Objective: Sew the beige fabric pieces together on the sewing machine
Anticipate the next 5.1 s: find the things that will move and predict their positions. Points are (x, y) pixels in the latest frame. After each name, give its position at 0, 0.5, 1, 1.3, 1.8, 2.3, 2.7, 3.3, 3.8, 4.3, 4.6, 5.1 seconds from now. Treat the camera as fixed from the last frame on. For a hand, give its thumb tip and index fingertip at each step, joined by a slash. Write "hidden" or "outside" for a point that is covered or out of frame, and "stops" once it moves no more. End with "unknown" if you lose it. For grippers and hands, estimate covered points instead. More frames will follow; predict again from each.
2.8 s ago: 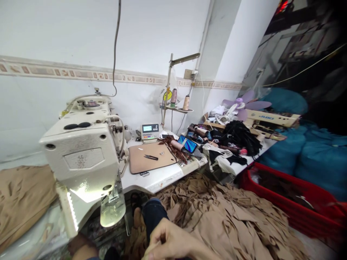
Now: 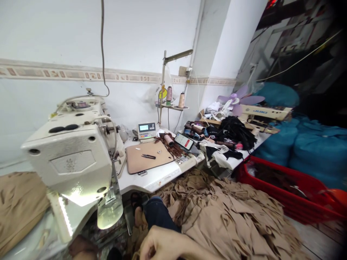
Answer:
beige fabric piece: hidden outside outside outside outside (115, 246) (118, 234) (90, 255) outside outside outside outside
right hand: outside outside outside outside (119, 230)/(124, 237) (123, 204)/(129, 211) (124, 197)/(128, 202) outside outside outside (127, 258)/outside (125, 236)/(130, 247)

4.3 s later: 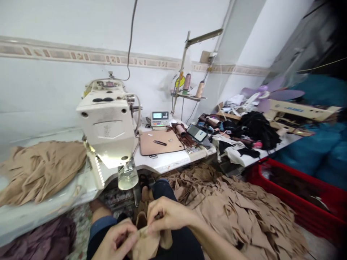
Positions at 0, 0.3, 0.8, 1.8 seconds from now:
beige fabric piece: (147, 242) (135, 237) (130, 220) (134, 198)
left hand: (137, 232)/(136, 242) (125, 220)/(129, 215) (118, 205)/(123, 207) (123, 173)/(116, 174)
right hand: (146, 238)/(149, 233) (140, 212)/(146, 221) (140, 195)/(143, 205) (143, 167)/(147, 175)

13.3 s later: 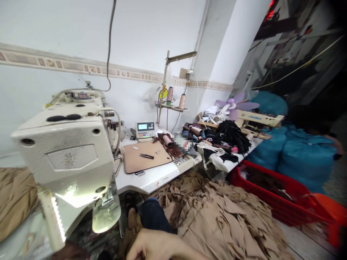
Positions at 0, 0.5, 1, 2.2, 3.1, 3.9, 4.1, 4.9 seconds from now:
beige fabric piece: hidden outside outside (113, 232) outside outside outside (110, 251)
right hand: outside outside (113, 252)/outside (122, 197)/(129, 206) outside outside outside (119, 208)/(126, 216)

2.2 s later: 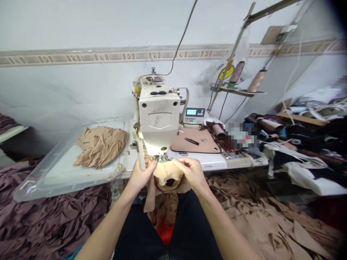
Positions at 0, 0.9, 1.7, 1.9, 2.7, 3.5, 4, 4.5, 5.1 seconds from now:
beige fabric piece: (165, 179) (153, 191) (165, 217) (163, 212) (164, 187) (164, 192) (179, 194) hidden hidden
beige fabric piece: hidden hidden hidden hidden hidden hidden hidden (119, 164) (150, 200)
left hand: (158, 160)/(154, 160) (146, 180)/(147, 184) (158, 203)/(160, 203) (158, 199)/(162, 195) (156, 166)/(151, 166) (141, 181)/(141, 187) (103, 164)/(103, 164) (129, 174)/(131, 174) (143, 192)/(146, 187)
right hand: (173, 160)/(176, 169) (156, 188)/(156, 193) (172, 201)/(173, 210) (170, 196)/(173, 206) (172, 166)/(174, 174) (189, 186)/(189, 197) (198, 201)/(200, 206) unknown

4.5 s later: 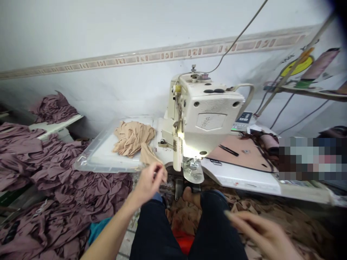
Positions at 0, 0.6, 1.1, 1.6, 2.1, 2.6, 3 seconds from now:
beige fabric piece: (151, 157) (177, 201) (185, 209) (194, 234) (193, 218) (195, 205) (199, 209)
left hand: (160, 169)/(161, 170) (171, 190)/(173, 186) (179, 205)/(183, 205) (188, 221)/(184, 218) (182, 196)/(187, 199) (188, 176)/(182, 180) (188, 187)/(191, 187)

